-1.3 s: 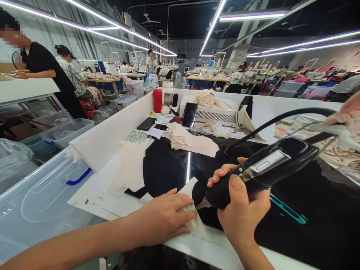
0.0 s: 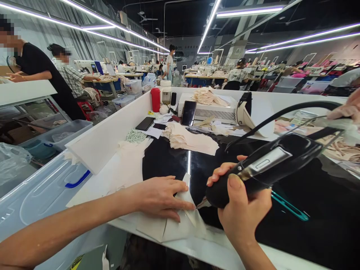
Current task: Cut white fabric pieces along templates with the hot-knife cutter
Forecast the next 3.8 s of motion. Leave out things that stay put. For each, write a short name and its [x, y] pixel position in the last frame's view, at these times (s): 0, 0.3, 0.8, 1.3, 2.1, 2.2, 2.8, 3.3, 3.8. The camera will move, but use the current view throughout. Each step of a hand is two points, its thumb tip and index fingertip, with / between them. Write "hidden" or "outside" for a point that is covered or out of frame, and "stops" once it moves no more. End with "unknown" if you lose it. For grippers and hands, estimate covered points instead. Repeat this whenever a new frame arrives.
black hot-knife cutter: [264, 167] [266, 163] [253, 158] [248, 152] [243, 153] [243, 153] [244, 148] [234, 145] [239, 141]
white fabric piece: [188, 219] [188, 219] [188, 219] [188, 219] [184, 214] stops
left hand: [181, 222]/[193, 209] [182, 222]/[193, 209] [184, 222]/[194, 209] [184, 222]/[194, 208] [186, 195]/[193, 194] [186, 195]/[191, 194] [182, 194]/[188, 194] stops
right hand: [227, 171]/[239, 161] [229, 166]/[241, 157] [222, 161]/[234, 154] [219, 156]/[230, 152] [216, 156]/[227, 153] [216, 156]/[226, 153] [221, 152]/[233, 148] [216, 149]/[228, 146] [216, 147]/[226, 144]

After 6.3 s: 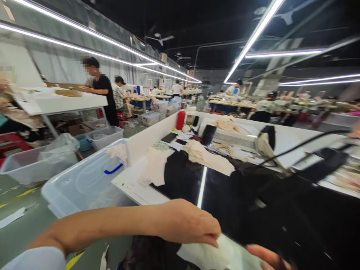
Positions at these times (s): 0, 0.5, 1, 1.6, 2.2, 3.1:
teal thread snips: hidden [248, 269] [242, 263] [229, 243] [214, 251] [208, 248]
white fabric piece: [220, 255] [207, 253] [195, 247] [195, 244] [183, 245] [181, 246]
left hand: [220, 252]/[210, 244] [216, 268]/[208, 241] [216, 253]/[206, 245] [211, 246]/[210, 244] [207, 252]/[206, 252] [206, 251]/[205, 254]

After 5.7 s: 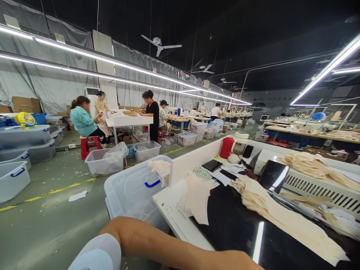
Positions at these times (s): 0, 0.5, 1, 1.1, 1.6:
white fabric piece: hidden hidden [263, 252] [272, 245] [280, 208]

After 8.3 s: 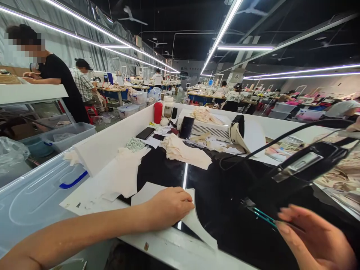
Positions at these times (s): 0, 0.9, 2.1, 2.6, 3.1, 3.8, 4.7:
black hot-knife cutter: [292, 173] [245, 157] [244, 158] [244, 158] [243, 158] [245, 158] [240, 157]
white fabric piece: [188, 214] [193, 227] [193, 230] [193, 232] [193, 233] [191, 234] [191, 236]
left hand: [188, 209]/[189, 211] [204, 216]/[203, 218] [196, 215]/[202, 216] [199, 218]/[202, 214] [199, 219]/[200, 214] [194, 217]/[198, 212] [192, 218]/[199, 215]
right hand: [277, 221]/[290, 209] [227, 159]/[241, 163] [225, 163]/[241, 153] [226, 162]/[241, 152] [226, 163]/[240, 153] [228, 162]/[242, 153] [223, 161]/[237, 152]

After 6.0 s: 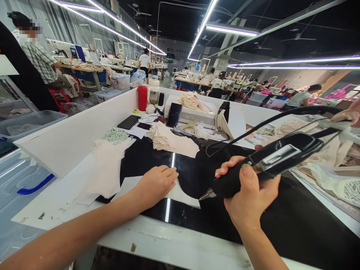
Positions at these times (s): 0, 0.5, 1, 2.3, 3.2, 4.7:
black hot-knife cutter: [270, 163] [264, 166] [262, 165] [256, 163] [259, 168] [264, 172]
white fabric piece: [172, 191] [145, 186] [145, 186] [144, 186] [145, 185] [153, 181]
left hand: [175, 181]/[177, 178] [192, 216]/[195, 206] [193, 216]/[193, 202] [190, 213]/[191, 203] [191, 211]/[192, 203] [182, 196]/[181, 200]
right hand: [239, 161]/[257, 148] [235, 164]/[247, 166] [233, 165]/[246, 164] [232, 163]/[242, 164] [233, 167]/[245, 160] [236, 173]/[252, 159]

